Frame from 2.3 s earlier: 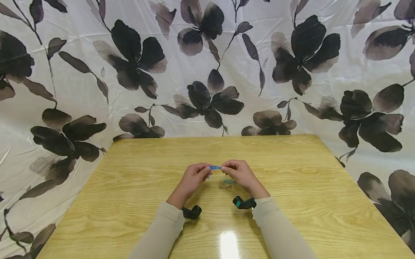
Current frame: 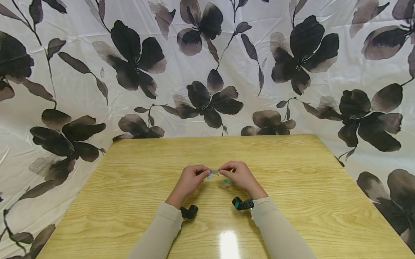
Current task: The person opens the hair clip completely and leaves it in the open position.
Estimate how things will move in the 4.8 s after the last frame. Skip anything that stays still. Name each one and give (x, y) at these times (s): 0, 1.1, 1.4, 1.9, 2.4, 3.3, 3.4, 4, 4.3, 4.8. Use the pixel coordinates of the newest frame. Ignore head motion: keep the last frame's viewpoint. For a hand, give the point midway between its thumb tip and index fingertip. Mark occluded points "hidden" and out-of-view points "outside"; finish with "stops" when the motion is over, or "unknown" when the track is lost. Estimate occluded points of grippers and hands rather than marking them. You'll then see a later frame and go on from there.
blue snap hair clip: (214, 171) (214, 179) (215, 180) stops
left hand: (205, 171) (205, 178) (205, 179) (206, 182) (206, 183) (203, 179) stops
right hand: (213, 170) (213, 178) (214, 178) (214, 179) (214, 180) (213, 176) (211, 175) (207, 168) stops

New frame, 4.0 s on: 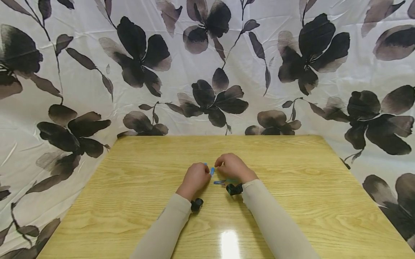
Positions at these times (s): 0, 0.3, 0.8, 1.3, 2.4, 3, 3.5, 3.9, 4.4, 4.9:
left hand: (204, 174) (204, 176) (204, 176) (205, 176) (203, 175) (201, 169) (203, 166) stops

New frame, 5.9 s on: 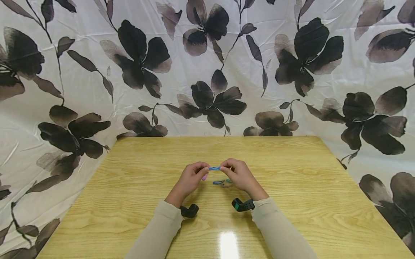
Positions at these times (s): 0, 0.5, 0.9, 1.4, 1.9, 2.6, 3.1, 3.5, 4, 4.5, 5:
blue snap hair clip: (215, 168) (215, 169) (214, 169) (215, 170) (214, 172) (213, 178) (213, 182) (212, 185) stops
left hand: (204, 167) (204, 168) (204, 168) (205, 168) (203, 171) (202, 176) (202, 181) (202, 183) stops
right hand: (214, 167) (214, 168) (213, 168) (214, 168) (213, 171) (212, 176) (212, 181) (211, 184) stops

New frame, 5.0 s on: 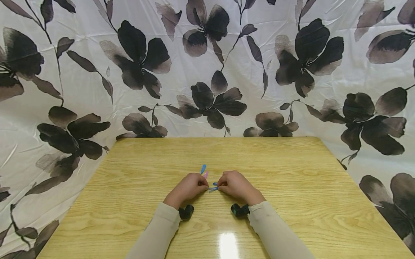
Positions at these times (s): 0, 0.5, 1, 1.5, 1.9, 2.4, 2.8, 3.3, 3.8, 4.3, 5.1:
pink snap hair clip: (206, 176) (206, 176) (206, 176) (206, 176) (206, 176) (204, 175) (205, 175) (207, 174) (207, 174) (210, 170) (213, 168)
left hand: (202, 186) (202, 186) (201, 180) (199, 177) (197, 178) (195, 180) (196, 180) (196, 180) (196, 177) (199, 170) (203, 166)
right hand: (211, 186) (210, 184) (207, 177) (206, 172) (203, 170) (202, 170) (203, 171) (205, 173) (207, 173) (209, 170) (212, 167)

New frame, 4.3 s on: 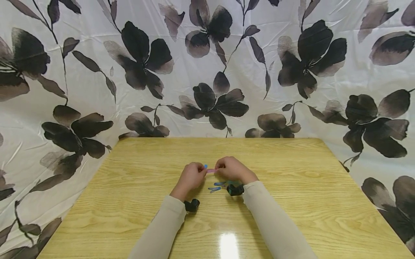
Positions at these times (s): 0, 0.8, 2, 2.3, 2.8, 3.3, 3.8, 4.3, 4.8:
pink snap hair clip: (211, 170) (214, 167) (218, 169) stops
left hand: (201, 171) (204, 166) (208, 169) stops
right hand: (210, 171) (213, 167) (216, 169) stops

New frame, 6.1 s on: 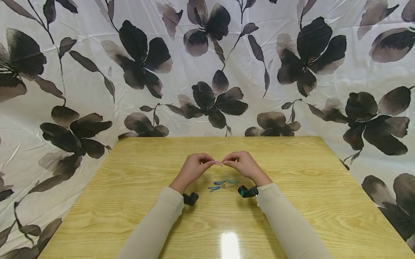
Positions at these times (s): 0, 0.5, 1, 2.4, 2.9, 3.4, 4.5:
pink snap hair clip: (219, 163) (218, 167) (218, 172) (219, 177) stops
left hand: (209, 162) (208, 167) (209, 172) (209, 176) (208, 176) (205, 171) (196, 171)
right hand: (217, 161) (216, 166) (216, 170) (216, 174) (216, 173) (213, 169) (203, 164)

